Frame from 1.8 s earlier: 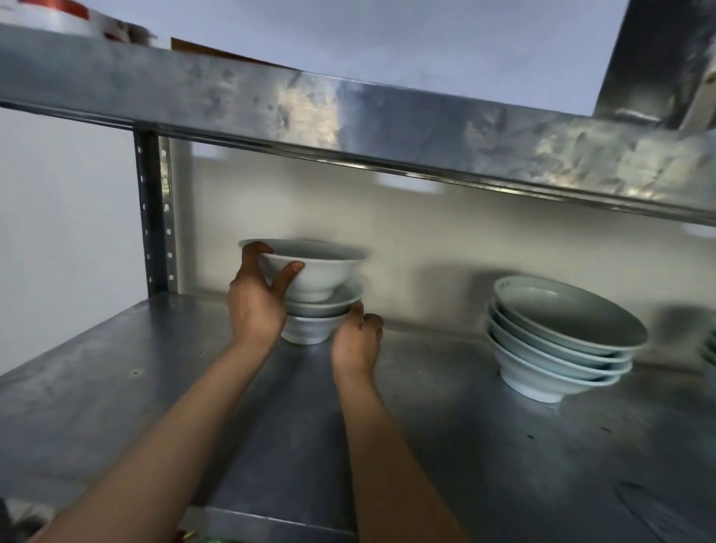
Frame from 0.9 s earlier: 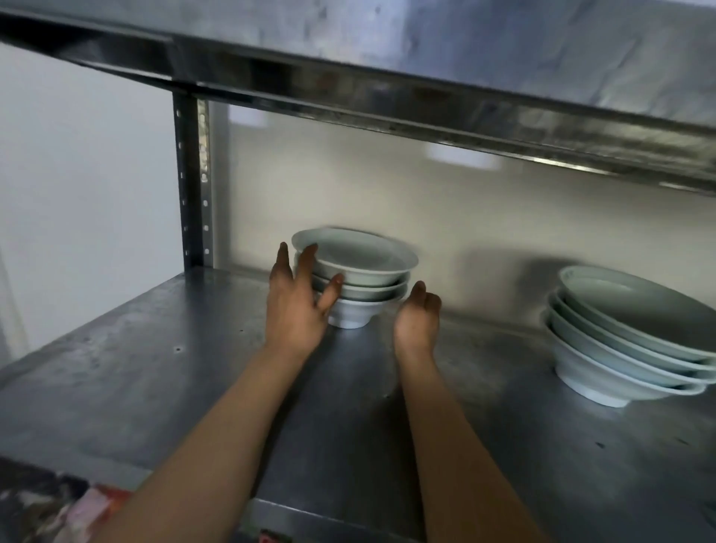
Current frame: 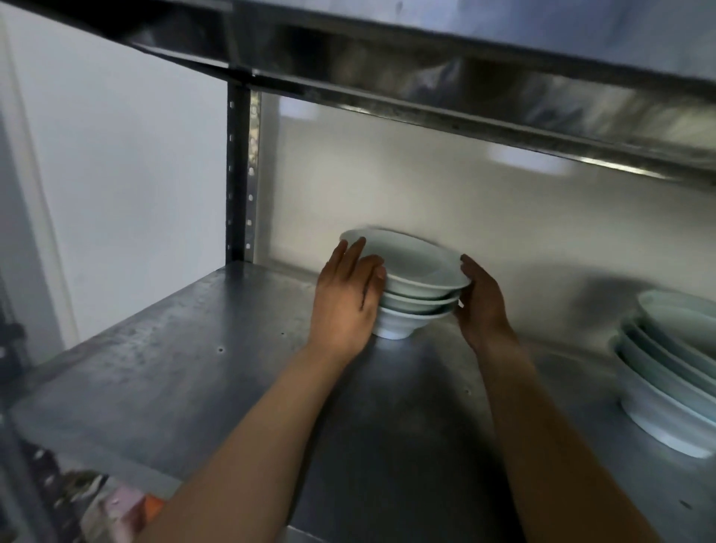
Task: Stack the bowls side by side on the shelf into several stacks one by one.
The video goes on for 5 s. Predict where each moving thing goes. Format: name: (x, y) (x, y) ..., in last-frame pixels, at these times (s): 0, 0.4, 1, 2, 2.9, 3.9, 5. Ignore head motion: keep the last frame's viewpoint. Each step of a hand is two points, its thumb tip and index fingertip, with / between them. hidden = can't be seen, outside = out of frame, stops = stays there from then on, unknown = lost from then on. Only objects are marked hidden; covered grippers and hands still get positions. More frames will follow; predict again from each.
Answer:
pale green ceramic bowl: (407, 264) (396, 261) (282, 232) (269, 226) stops
stack of two pale green bowls: (405, 310) (393, 311) (279, 281) (261, 271) stops
stack of four bowls with marked rim: (673, 372) (673, 372) (673, 372) (673, 372) (659, 366) (588, 340) (402, 272)
left hand: (374, 269)/(377, 265) (355, 270)/(358, 272) (228, 234)/(229, 245) (362, 276)/(356, 249) (713, 340)/(678, 308) (582, 304)/(572, 290) (358, 241)/(351, 217)
right hand: (458, 267)/(453, 257) (449, 280)/(449, 262) (341, 247)/(346, 231) (449, 296)/(464, 280) outside outside/(714, 324) (456, 260)/(458, 242)

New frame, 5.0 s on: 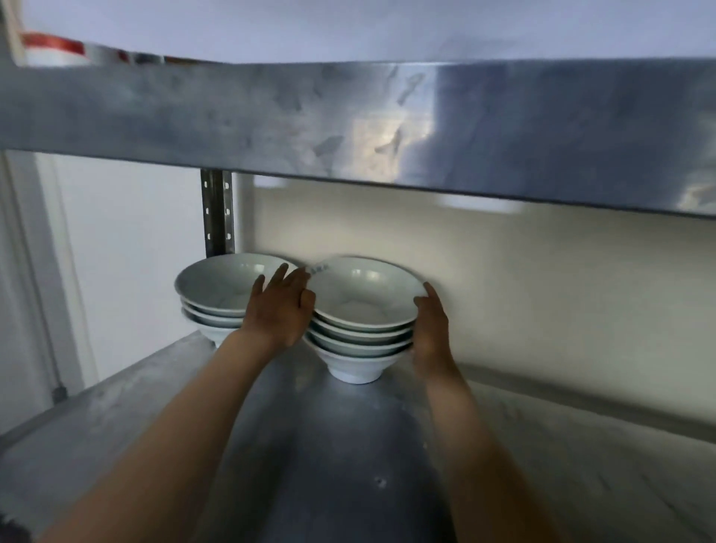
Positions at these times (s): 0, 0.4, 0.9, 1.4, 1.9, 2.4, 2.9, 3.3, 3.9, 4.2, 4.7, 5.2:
stack of four bowls with marked rim: (362, 317) (361, 314) (336, 305) stops
left hand: (305, 291)/(308, 268) (311, 284)/(311, 265) (472, 361)/(454, 316) (704, 476)/(663, 406) outside outside outside outside outside outside outside outside
right hand: (412, 301)/(418, 282) (426, 295)/(415, 292) (518, 331)/(517, 313) outside outside outside outside outside outside outside outside outside

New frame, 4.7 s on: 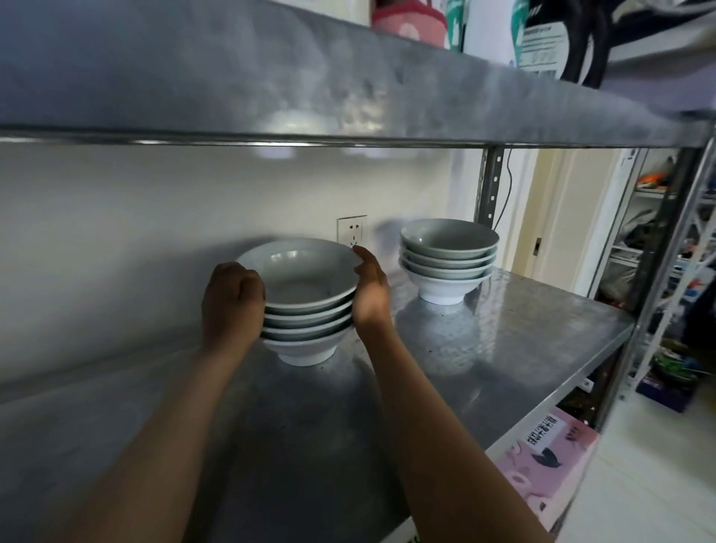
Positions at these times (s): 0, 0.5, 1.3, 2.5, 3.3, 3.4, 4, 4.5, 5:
stack of four pale green bowls: (304, 300) (178, 328) outside outside stops
left hand: (249, 280)/(254, 298) (30, 337)/(59, 353) outside outside (331, 305)/(322, 278) (361, 297)/(354, 270) (435, 231)/(423, 230) (427, 239)/(426, 245) (424, 238)/(422, 244)
right hand: (364, 267)/(352, 251) (210, 294)/(197, 273) outside outside (417, 244)/(416, 227) (458, 233)/(455, 223) (488, 228)/(481, 226) (490, 234)/(477, 230) (488, 234)/(476, 233)

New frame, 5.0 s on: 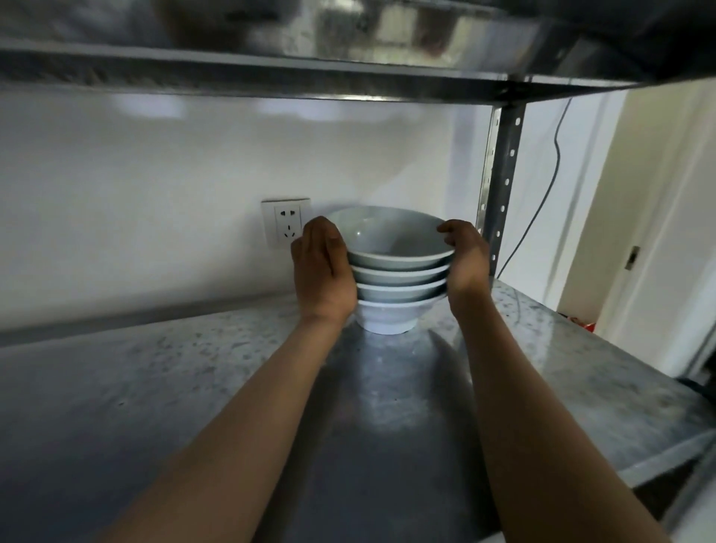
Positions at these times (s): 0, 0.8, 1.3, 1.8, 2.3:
stack of four pale green bowls: (395, 269) (228, 246) outside outside outside
left hand: (324, 232)/(336, 242) (299, 236)/(306, 247) (166, 249)/(184, 261) outside outside
right hand: (453, 233)/(437, 230) (428, 240)/(412, 231) (315, 241)/(298, 237) (130, 254)/(111, 247) outside

